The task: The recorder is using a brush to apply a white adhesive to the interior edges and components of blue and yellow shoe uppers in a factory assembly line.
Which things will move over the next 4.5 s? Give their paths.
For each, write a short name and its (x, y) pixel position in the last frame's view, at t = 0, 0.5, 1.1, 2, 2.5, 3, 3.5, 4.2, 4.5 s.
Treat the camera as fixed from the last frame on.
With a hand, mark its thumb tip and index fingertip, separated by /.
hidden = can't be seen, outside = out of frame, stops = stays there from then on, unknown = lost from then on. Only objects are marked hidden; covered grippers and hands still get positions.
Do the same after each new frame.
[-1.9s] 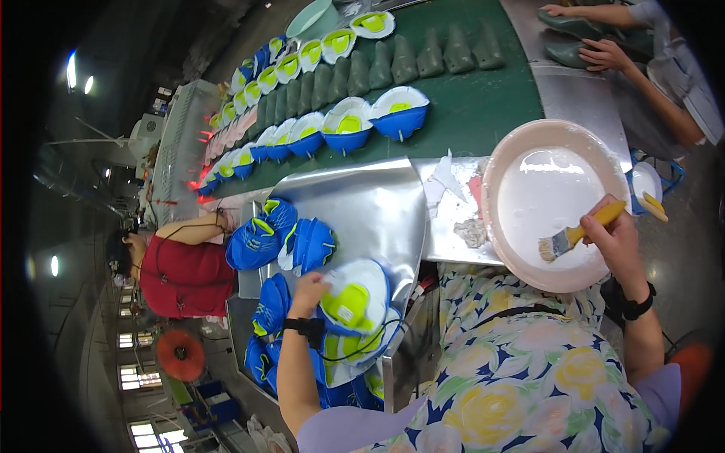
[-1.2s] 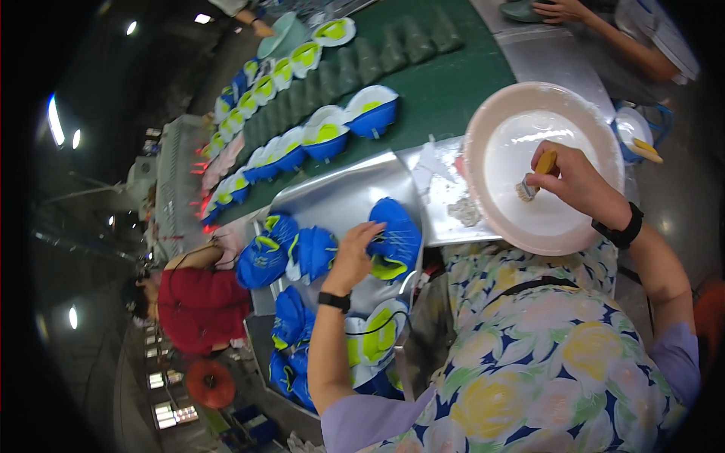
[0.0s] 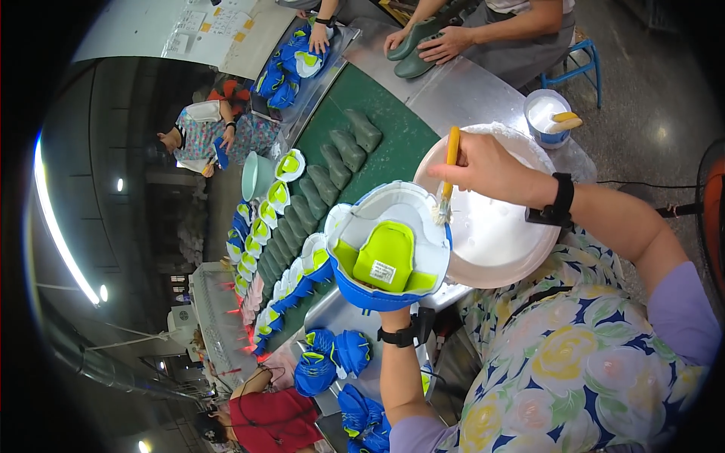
yellow-handled glue brush: (447, 176) (452, 211) (432, 239) (475, 215) (487, 162) (529, 167) (506, 177) (490, 207) (497, 192)
blue and yellow shoe upper: (389, 246) (374, 247) (454, 281) (436, 267) (381, 231) (356, 202) (344, 212) stops
left hand: (384, 259)/(384, 244) (366, 262)/(363, 247) (420, 269)/(439, 256) (398, 264)/(407, 253) (373, 247)/(375, 243) (364, 227)/(351, 227) (378, 413)/(356, 410) (421, 254)/(397, 229) (415, 295)/(389, 278)
right hand: (433, 177)/(450, 166) (442, 208)/(456, 201) (435, 263)/(434, 242) (476, 227)/(472, 214) (482, 159)/(489, 151) (527, 153)/(528, 151) (500, 160)/(504, 160) (480, 212)/(490, 202) (484, 203)/(495, 191)

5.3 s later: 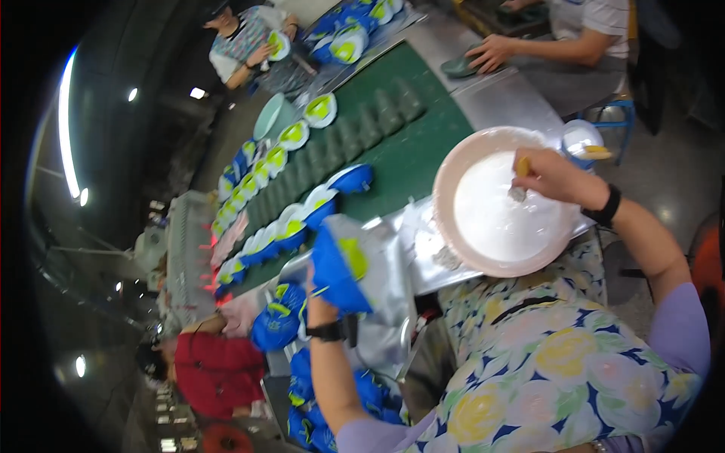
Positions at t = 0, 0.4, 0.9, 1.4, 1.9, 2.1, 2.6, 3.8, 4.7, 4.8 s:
yellow-handled glue brush: (520, 179) (465, 156) (475, 191) (470, 213) (461, 258) (470, 220) (488, 184) (509, 176) (538, 156) (546, 161)
blue and yellow shoe upper: (346, 264) (418, 247) (393, 228) (387, 233) (472, 295) (458, 259) (460, 256) (467, 244) (397, 200) (390, 187)
left hand: (315, 287)/(315, 272) (365, 242)/(383, 227) (372, 228)/(385, 213) (357, 232)/(364, 214) (456, 230)/(459, 215) (454, 244)/(457, 225) (433, 234)/(448, 221) (426, 227)/(437, 211) (376, 205)/(374, 197) (371, 193)/(371, 188)
right hand: (515, 186)/(521, 175) (462, 163)/(473, 149) (470, 181)/(477, 188) (463, 214)/(471, 204) (464, 269)/(459, 255) (469, 233)/(468, 218) (484, 197)/(490, 185) (514, 187)/(512, 174) (535, 151)/(539, 149) (546, 152)/(550, 150)

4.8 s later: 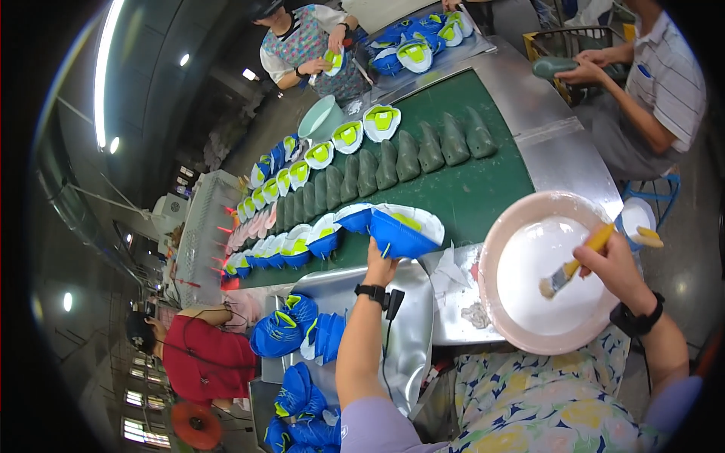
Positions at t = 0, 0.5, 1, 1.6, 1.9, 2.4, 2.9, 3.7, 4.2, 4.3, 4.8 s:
yellow-handled glue brush: (575, 262) (587, 268) (521, 277) (533, 292) (561, 234) (562, 231) (545, 277) (555, 259) (564, 286) (576, 260) (594, 251)
blue and yellow shoe upper: (406, 231) (394, 205) stops
blue and yellow shoe upper: (334, 336) (334, 336) (378, 335) (413, 319) (413, 296) (477, 273) (474, 278) (534, 324) (513, 326) (515, 316) (449, 235)
left hand: (385, 232)/(387, 225) (364, 235)/(351, 229) (386, 346)/(382, 318) (410, 308)/(412, 289) (382, 281)/(377, 259) (446, 272)/(440, 247) (432, 268)/(421, 244) (473, 295)/(469, 266) (458, 308)/(436, 266) (461, 305)/(434, 262) (424, 248)/(404, 230)
right hand: (579, 252)/(584, 249) (591, 251)/(596, 251) (514, 283)/(524, 274) (528, 298)/(534, 286) (555, 243)/(565, 231) (557, 227)/(565, 224) (542, 273)/(548, 267) (549, 267)/(559, 256) (563, 292)/(563, 281) (571, 280)/(571, 267) (591, 260)/(595, 251)

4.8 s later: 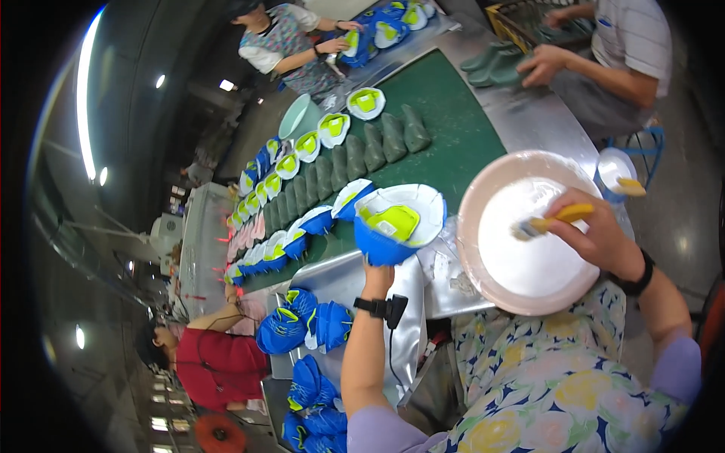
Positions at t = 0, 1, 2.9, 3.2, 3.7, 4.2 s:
yellow-handled glue brush: (552, 221) (545, 241) (524, 224) (511, 239) (521, 262) (513, 221)
blue and yellow shoe upper: (400, 223) (377, 201) stops
blue and yellow shoe upper: (335, 324) (322, 327) (428, 243) (417, 242) (459, 290) (475, 283)
left hand: (392, 238)/(373, 223) (326, 335)/(313, 321) (384, 239)/(383, 216) (387, 244)/(386, 223) (390, 246)/(389, 226) (401, 232)/(403, 215)
right hand: (549, 231)/(553, 221) (551, 231)/(555, 225) (521, 209)/(526, 215) (507, 227)/(510, 233) (515, 282)/(520, 260) (505, 234)/(515, 220)

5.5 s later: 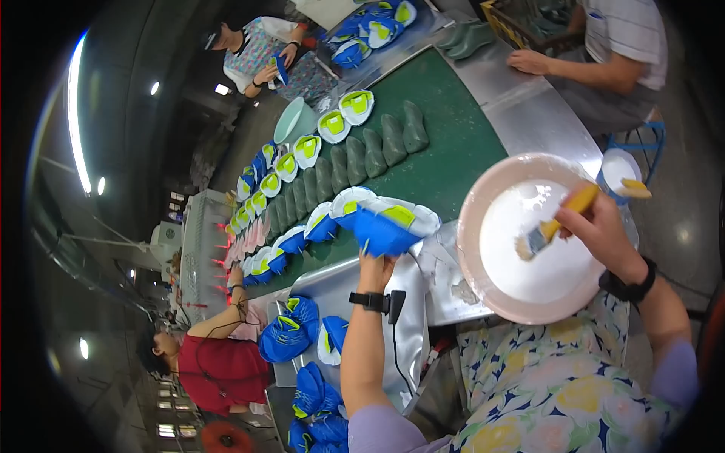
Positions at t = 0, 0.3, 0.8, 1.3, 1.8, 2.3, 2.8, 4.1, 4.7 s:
yellow-handled glue brush: (555, 223) (572, 225) (560, 228) (521, 253) (542, 234) (548, 208) (532, 195) (548, 254) (517, 291)
blue and yellow shoe upper: (391, 226) (377, 195) (380, 205) stops
blue and yellow shoe upper: (333, 340) (333, 340) (333, 339) (373, 319) (388, 329) (382, 305) (453, 263) (476, 307) (486, 320)
left hand: (379, 226)/(384, 217) (389, 210)/(378, 200) (353, 339)/(328, 329) (379, 336)/(367, 331) (394, 332)/(392, 313) (338, 287)/(353, 268) (393, 250)/(396, 221) (449, 274)/(446, 255) (474, 279)/(478, 259)
right hand: (562, 214)/(566, 208) (579, 211)/(581, 209) (561, 216)/(564, 206) (518, 265)/(522, 251) (537, 240)/(544, 228) (542, 212)/(550, 201) (521, 196)/(535, 188) (535, 286)/(539, 265) (518, 305)/(518, 294)

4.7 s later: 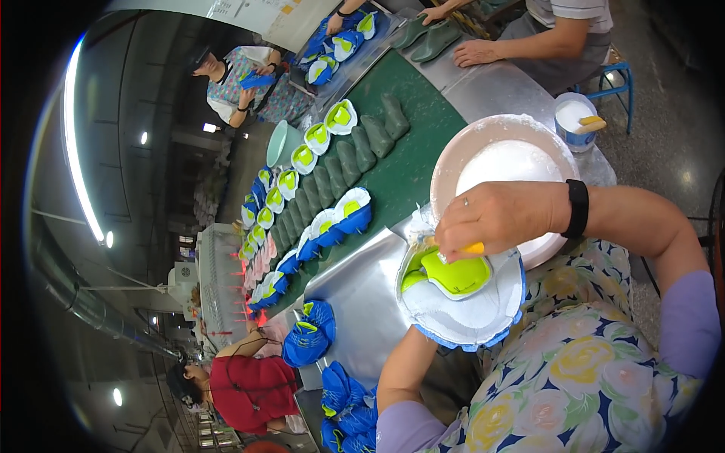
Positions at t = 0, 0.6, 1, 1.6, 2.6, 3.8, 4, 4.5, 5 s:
yellow-handled glue brush: (455, 248) (491, 180) (509, 207) (491, 168) (575, 148) (551, 177) (555, 171) (525, 199) (509, 115)
blue and yellow shoe upper: (462, 288) (468, 266) (456, 251) (460, 248) (375, 185) stops
blue and yellow shoe upper: (305, 344) (305, 344) (305, 344) (305, 344) (305, 344) (411, 286) (408, 273) (424, 249) (445, 216)
left hand: (447, 253)/(452, 236) (419, 247)/(435, 228) (407, 232)/(428, 212) (412, 221)/(431, 201) (332, 261)/(314, 270) (425, 306)/(405, 288) (414, 296)/(388, 274) unknown
right hand: (460, 261)/(456, 250) (484, 183)/(489, 170) (514, 221)/(510, 209) (493, 173)/(500, 154) (575, 128)/(579, 134) (550, 160)/(553, 158) (552, 163)/(555, 159) (527, 210)/(525, 197) (506, 126)/(510, 116)

